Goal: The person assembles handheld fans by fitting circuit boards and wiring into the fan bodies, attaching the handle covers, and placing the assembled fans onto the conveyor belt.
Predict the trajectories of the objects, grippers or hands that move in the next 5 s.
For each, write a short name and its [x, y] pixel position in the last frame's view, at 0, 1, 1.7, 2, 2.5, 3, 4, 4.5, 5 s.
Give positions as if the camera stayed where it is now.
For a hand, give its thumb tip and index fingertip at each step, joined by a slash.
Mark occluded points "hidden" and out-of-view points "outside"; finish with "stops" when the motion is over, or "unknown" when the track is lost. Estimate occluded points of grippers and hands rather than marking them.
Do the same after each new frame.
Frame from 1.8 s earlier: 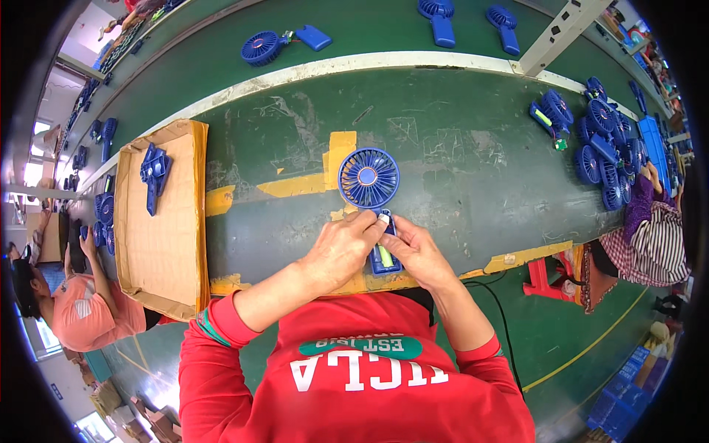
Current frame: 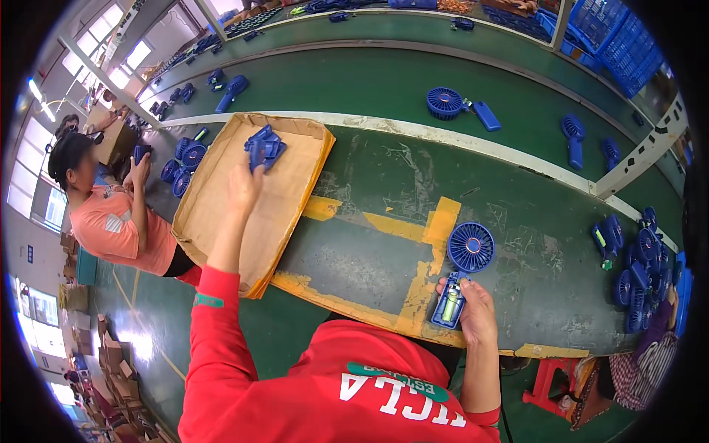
blue handheld fan: [463, 269] [450, 268] [439, 267] [436, 266] [436, 267] [436, 269] [458, 277] [466, 289] [455, 279]
blue handle cover: [258, 155] [412, 272] [446, 297] [443, 299] [438, 299] [436, 300] [437, 302] [441, 310] [433, 304]
left hand: [262, 172]/[255, 159] [396, 289]/[389, 265] [433, 324]/[429, 280] [434, 323]/[433, 278] [433, 324]/[430, 282] [433, 324]/[432, 281] [443, 316]/[434, 307] [442, 326]/[445, 287] [442, 317]/[440, 301]
right hand: [464, 280]/[454, 280] [462, 279]/[450, 278] [460, 296]/[450, 275] [457, 300]/[448, 275] [452, 304]/[447, 273] [451, 304]/[447, 274] [460, 296]/[457, 275] [460, 303]/[459, 285] [456, 297]/[454, 277]

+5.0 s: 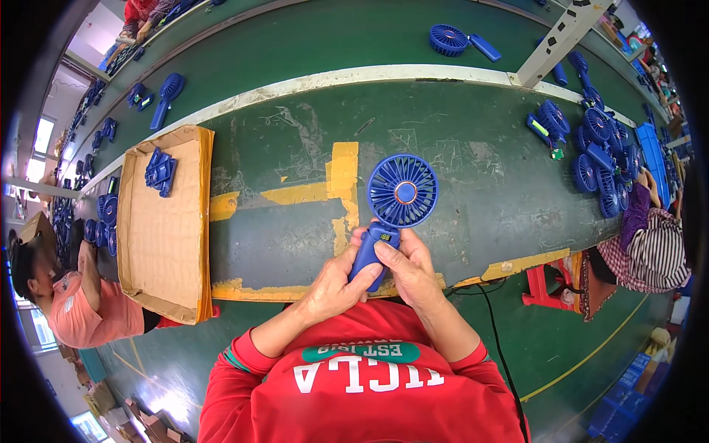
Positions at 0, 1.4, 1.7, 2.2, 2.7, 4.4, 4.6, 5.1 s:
blue handheld fan: [392, 217] [435, 25] stops
blue handle cover: [373, 254] [436, 43] stops
blue handheld fan: [461, 42] [461, 42] [461, 42] [461, 42] [508, 41] [371, 341] [345, 274] [337, 265]
left hand: [376, 269]/[373, 252] [246, 67]/[233, 70] [225, 87]/[219, 92] [247, 56]/[249, 56] [281, 97]/[286, 96] [302, 258]/[316, 220] [300, 228]/[303, 197] [295, 236]/[291, 200]
right hand: [381, 246]/[373, 223] [351, 197]/[337, 186] [225, 238]/[225, 215] [276, 235]/[277, 228] [480, 50]/[509, 39] [375, 220]/[369, 201] [387, 225]/[385, 204] [380, 259]/[384, 235]

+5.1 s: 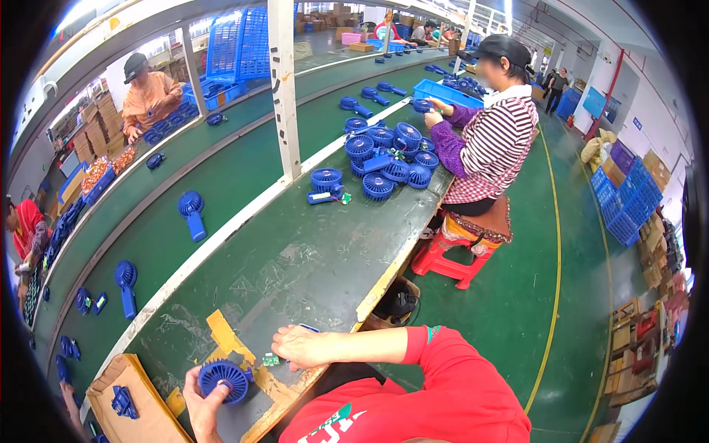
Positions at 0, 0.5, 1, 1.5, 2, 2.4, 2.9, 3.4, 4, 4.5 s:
blue handheld fan: [233, 378] [215, 361] [246, 367] [245, 358] [247, 359] [254, 349] stops
left hand: [224, 389]/[206, 369] [188, 363]/[183, 351] [223, 368]/[208, 344] [228, 347]/[217, 336] [230, 351]/[219, 340] [267, 369]/[259, 361] [261, 370]/[258, 370] [263, 369]/[261, 369] [266, 369]/[261, 365] [276, 378]/[269, 358]
right hand: [293, 368]/[281, 352] [269, 369]/[270, 372] [264, 368]/[272, 373] [269, 375]/[267, 375] [264, 367]/[269, 373] [270, 355]/[271, 364] [274, 345]/[268, 359] [275, 348]/[270, 359] [276, 351]/[271, 360] [280, 366]/[267, 361]

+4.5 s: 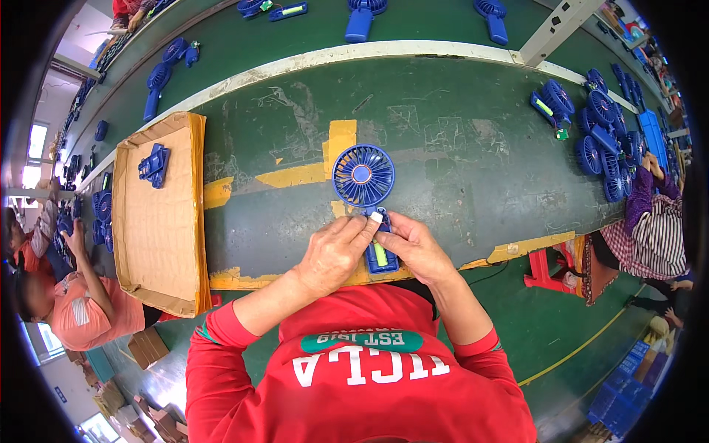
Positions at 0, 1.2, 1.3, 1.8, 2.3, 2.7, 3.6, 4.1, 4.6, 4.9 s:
blue handheld fan: [369, 202] [370, 202] [369, 203] [372, 202] [380, 196] [390, 195] [381, 195] stops
blue handle cover: hidden hidden hidden hidden [152, 165] [152, 165] [270, 185] [315, 216] [348, 233] [367, 235]
left hand: [360, 245]/[376, 220] [365, 231]/[366, 221] [367, 235]/[371, 227] [382, 253]/[385, 244] [365, 236]/[361, 232] [288, 197]/[290, 187] [276, 186]/[264, 165] [290, 240]/[285, 210] [349, 265]/[324, 229] [369, 270]/[346, 218]
right hand: [377, 237]/[366, 218] [383, 216]/[371, 219] [381, 212]/[370, 217] [381, 211]/[372, 214] [383, 211]/[374, 210] [393, 209]/[384, 209] [383, 209]/[373, 207] [384, 210]/[373, 208] [389, 222]/[372, 207] [388, 232]/[369, 206]

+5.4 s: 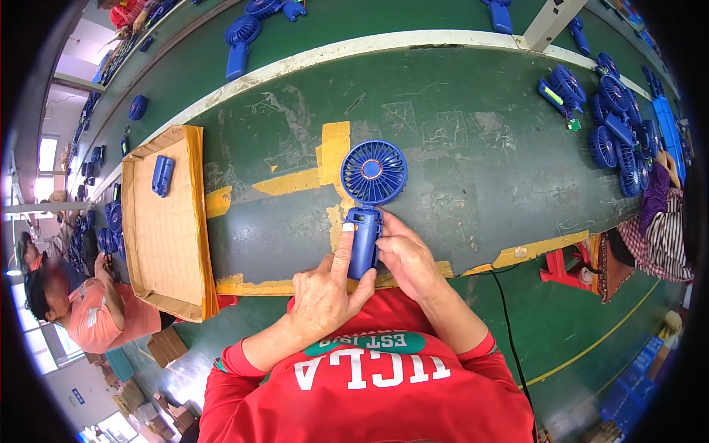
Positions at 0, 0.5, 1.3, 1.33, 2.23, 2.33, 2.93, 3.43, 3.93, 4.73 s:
blue handheld fan: [370, 200] [367, 203] [378, 204] [377, 204] [390, 213] [390, 212] [239, 28] [268, 2] stops
blue handle cover: [362, 243] [362, 245] [369, 245] [369, 245] [368, 251] [370, 251] [233, 47] [266, 21] stops
blue handheld fan: [274, 7] [274, 7] [274, 7] [274, 7] [274, 7] [274, 7] [274, 7] outside outside [369, 186]
left hand: [366, 276]/[344, 227] [369, 277]/[348, 230] [374, 273]/[351, 238] [373, 270]/[353, 240] [375, 267]/[370, 259] [376, 266]/[373, 261] [247, 60]/[230, 56] [268, 71]/[250, 57] [268, 69]/[259, 47] [324, 149]/[361, 165]
right hand: [381, 241]/[365, 209] [381, 243]/[365, 209] [375, 231]/[369, 213] [376, 232]/[369, 212] [376, 237]/[373, 218] [377, 235]/[374, 216] [482, 111]/[475, 102] [389, 3]/outside outside/[401, 5] [331, 240]/[321, 241]

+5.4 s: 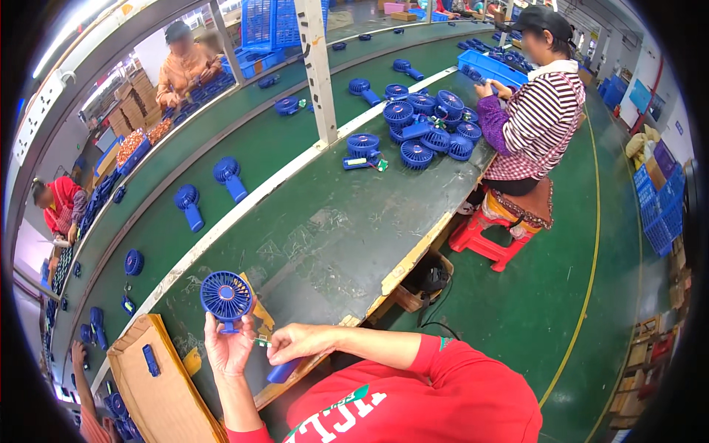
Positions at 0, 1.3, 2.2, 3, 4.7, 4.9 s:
blue handheld fan: [240, 318] [209, 340] [214, 349] [258, 324] [249, 306] [252, 311]
left hand: [203, 310]/[230, 292] [218, 320]/[239, 300] [245, 318]/[263, 306] [256, 325]/[256, 317] [260, 302]/[266, 298] [264, 306]/[268, 303]
right hand: [274, 362]/[273, 358] [281, 351]/[279, 360] [289, 348]/[287, 348] [274, 345]/[274, 349] [278, 327]/[276, 324] [280, 323]/[281, 328]

